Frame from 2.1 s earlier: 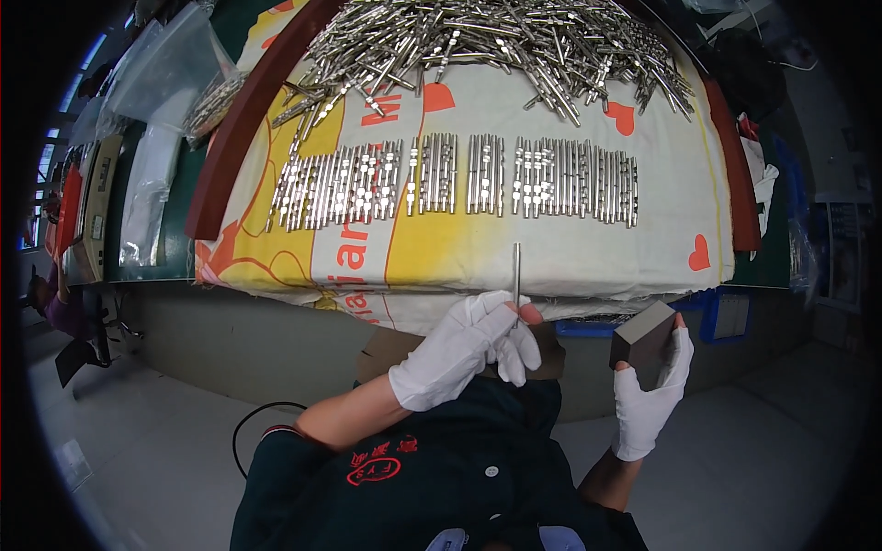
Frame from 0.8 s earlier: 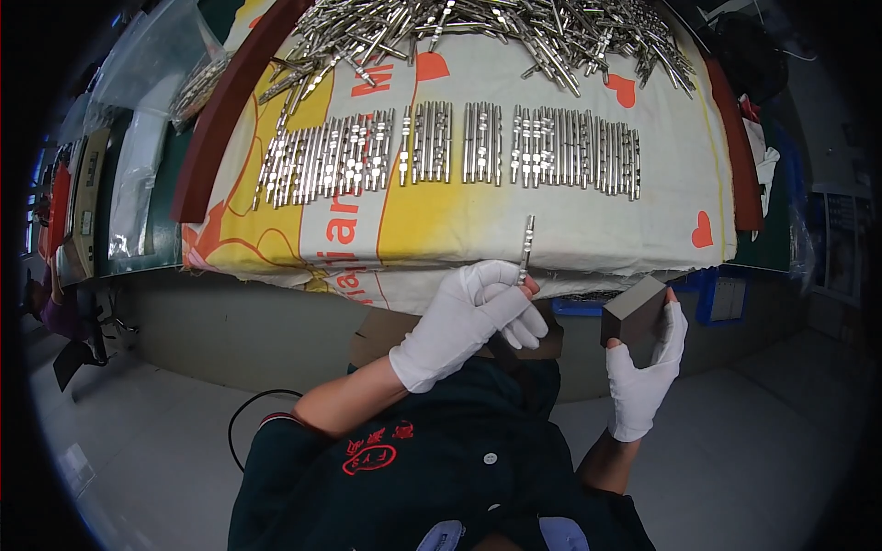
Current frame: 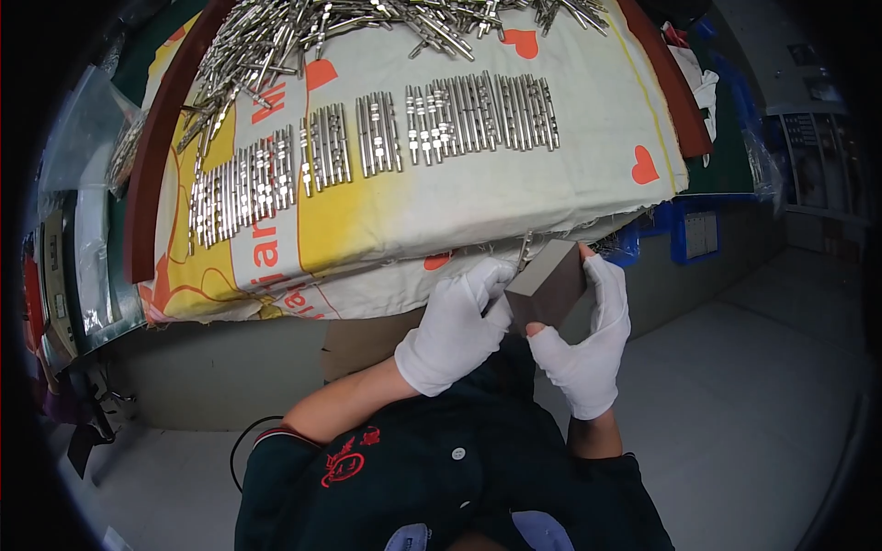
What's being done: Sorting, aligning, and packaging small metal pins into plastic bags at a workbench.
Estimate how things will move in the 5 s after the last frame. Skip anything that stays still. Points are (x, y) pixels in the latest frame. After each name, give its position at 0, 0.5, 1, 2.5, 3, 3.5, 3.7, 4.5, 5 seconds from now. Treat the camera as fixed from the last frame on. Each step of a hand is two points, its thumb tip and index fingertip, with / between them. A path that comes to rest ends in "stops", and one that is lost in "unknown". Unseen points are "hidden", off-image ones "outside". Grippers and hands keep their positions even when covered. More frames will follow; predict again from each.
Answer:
gray sanding block: (546, 287) (534, 307) (581, 270) (554, 265) (621, 268) (613, 266) (633, 265) (679, 48) (668, 48)
metal pin: (524, 256) (519, 270) (520, 287) (517, 255) (493, 242) (502, 266) (433, 198) hidden hidden
left hand: (503, 300)/(508, 278) (501, 304)/(520, 274) (519, 308)/(517, 301) (506, 297)/(518, 264) (513, 274)/(511, 300) (485, 301)/(486, 254) (432, 248)/(410, 166) (364, 180)/(349, 99) (398, 187)/(374, 136)
right hand: (522, 329)/(579, 247) (520, 342)/(573, 252) (556, 317)/(611, 242) (521, 320)/(580, 234) (598, 292)/(649, 234) (592, 295)/(637, 234) (612, 293)/(661, 235) (665, 61)/(712, 45) (517, 150)/(502, 89)

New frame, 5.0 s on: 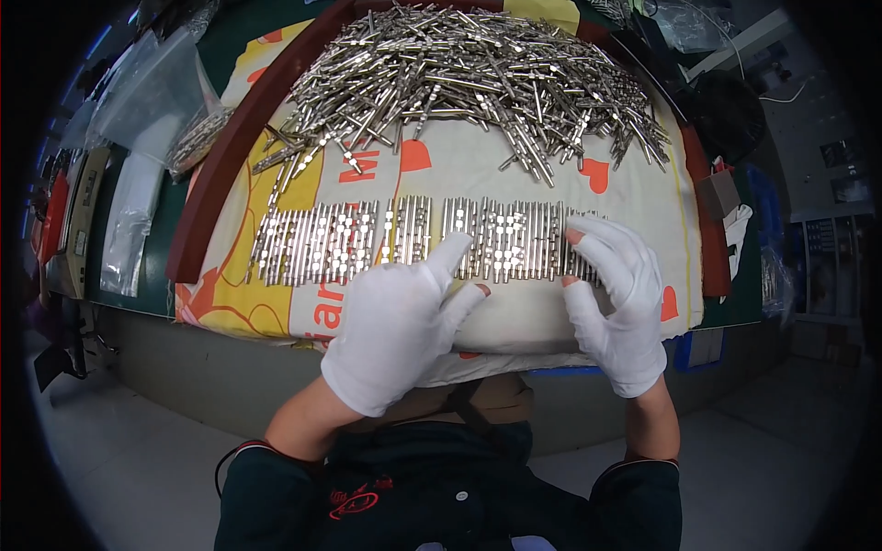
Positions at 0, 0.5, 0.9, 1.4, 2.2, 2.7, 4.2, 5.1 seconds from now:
left hand: (464, 291)/(455, 239) (320, 281)/(313, 264) (236, 259)/(227, 240) (252, 252)/(243, 235) (253, 253)/(246, 240) (250, 253)/(243, 239) (257, 252)/(249, 241) (260, 253)/(253, 240)
right hand: (571, 282)/(575, 232) (480, 349)/(473, 274) (536, 324)/(540, 268) (428, 361)/(427, 255) (469, 299)/(447, 247) (497, 194)/(461, 187) (439, 219)/(398, 225) (402, 227)/(359, 230)

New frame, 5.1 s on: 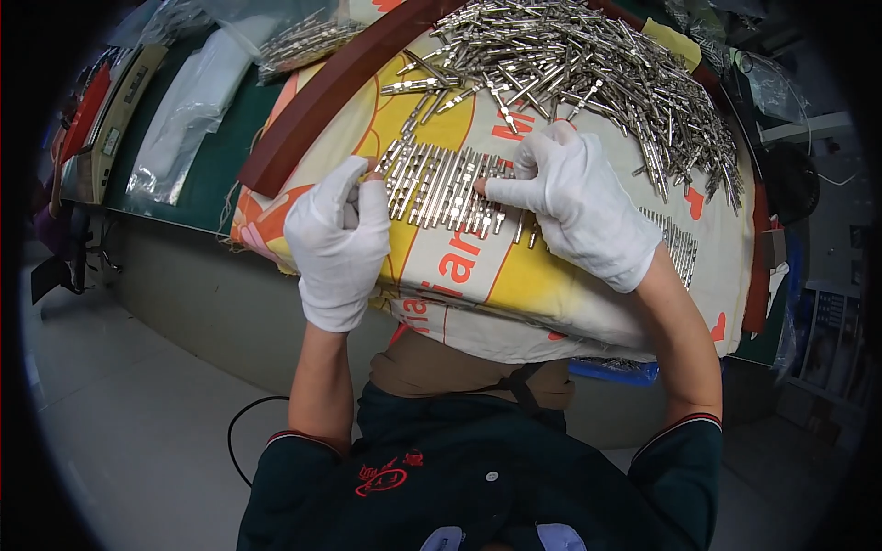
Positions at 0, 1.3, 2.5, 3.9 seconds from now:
bunch of metal pins: (444, 189) (448, 189) (468, 190) (468, 190)
left hand: (364, 184)/(359, 167) (371, 180)/(365, 168) (370, 181)/(365, 169) (580, 44)/(579, 84)
right hand: (541, 200)/(497, 190) (552, 202)/(513, 193) (502, 190)/(511, 148) (755, 247)/(782, 232)

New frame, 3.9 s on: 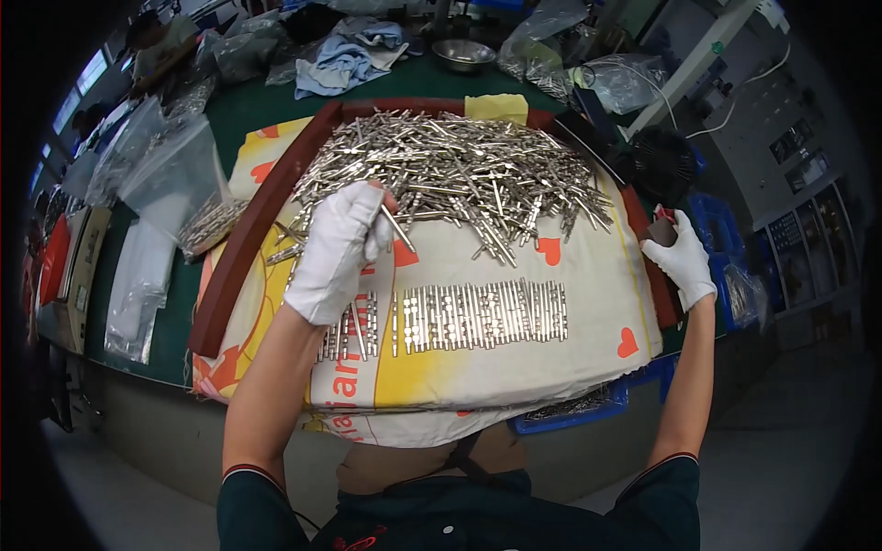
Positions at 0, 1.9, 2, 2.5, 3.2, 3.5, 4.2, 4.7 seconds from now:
gray sanding block: (661, 233) (210, 425) (227, 367) (227, 437) (647, 245) (663, 235) (625, 231) (625, 231)
metal pin: (394, 226) (183, 424) (189, 424) (197, 400) (294, 397) (313, 377) (317, 357) hidden
left hand: (374, 181)/(390, 212) (145, 422)/(175, 414) (145, 424)/(174, 415) (163, 389)/(190, 391) (258, 371)/(270, 380) (282, 345)/(290, 363) (302, 318)/(311, 336) (338, 295)/(323, 290)
right hand: (644, 245)/(671, 213) (241, 453)/(197, 384) (241, 392)/(219, 320) (256, 434)/(194, 383) (614, 251)/(658, 214) (643, 243)/(679, 210) (645, 229)/(686, 200) (601, 260)/(619, 213)

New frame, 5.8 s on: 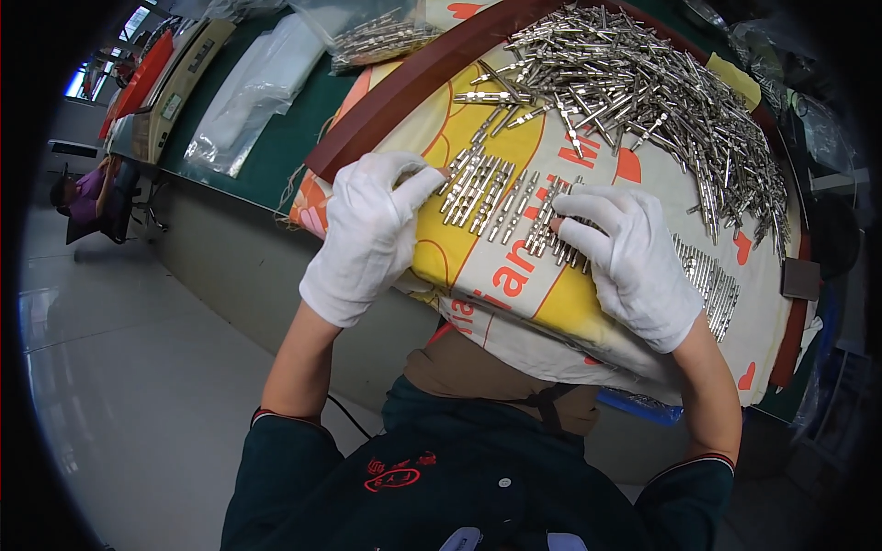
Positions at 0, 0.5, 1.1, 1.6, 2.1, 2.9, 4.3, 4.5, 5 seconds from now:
bunch of metal pins: (504, 204) (504, 201) (517, 209) (504, 204) (499, 208) (555, 220) (561, 217) (557, 210) (566, 187)
left hand: (407, 204)/(434, 177) (415, 206)/(442, 183) (432, 224)/(475, 201) (452, 245)/(437, 193) (448, 242)/(450, 204) (466, 207)/(462, 189) (509, 196)/(497, 171) (517, 190)/(514, 171) (559, 228)/(519, 188)
right hand: (592, 256)/(565, 228) (565, 243)/(540, 212) (578, 242)/(552, 215) (541, 171)/(513, 147) (529, 184)/(516, 171) (676, 255)/(677, 250) (615, 243)/(628, 239) (593, 235)/(605, 230) (576, 230)/(577, 226)

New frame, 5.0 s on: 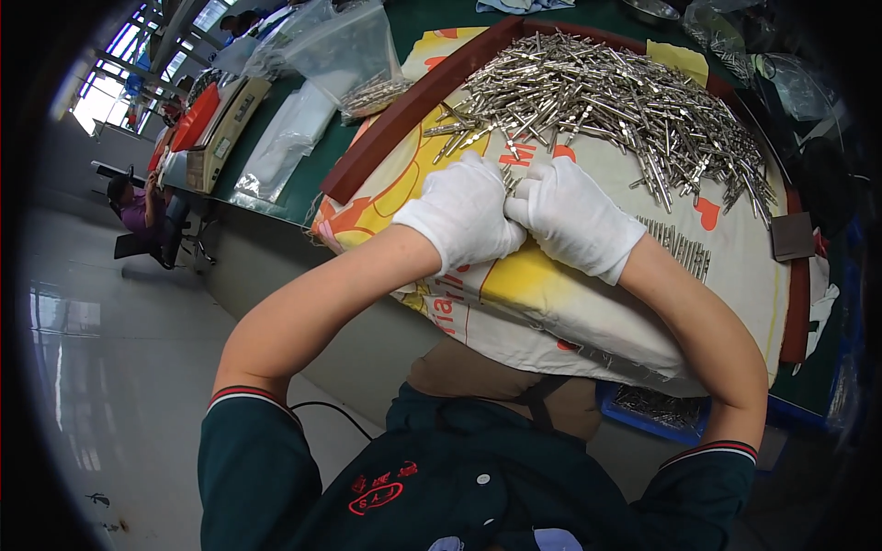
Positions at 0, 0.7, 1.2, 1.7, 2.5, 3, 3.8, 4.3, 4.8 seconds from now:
bunch of metal pins: (509, 186) (514, 190) (507, 188) (478, 135) (472, 161) (508, 193) (511, 199) (512, 198) (521, 216)
left hand: (509, 221)/(479, 196) (478, 199)/(481, 164) (479, 172)/(479, 169) (484, 162)/(483, 147) (487, 175)/(488, 158) (533, 208)/(529, 192) (531, 219)/(535, 190) (538, 224)/(526, 151) (542, 228)/(532, 138)
right hand: (525, 221)/(525, 217) (541, 193)/(537, 189) (596, 145)/(593, 145) (608, 134)/(612, 137) (622, 131)/(615, 126) (570, 180)/(559, 163) (525, 216)/(529, 196) (478, 235)/(513, 163) (488, 201)/(516, 201)

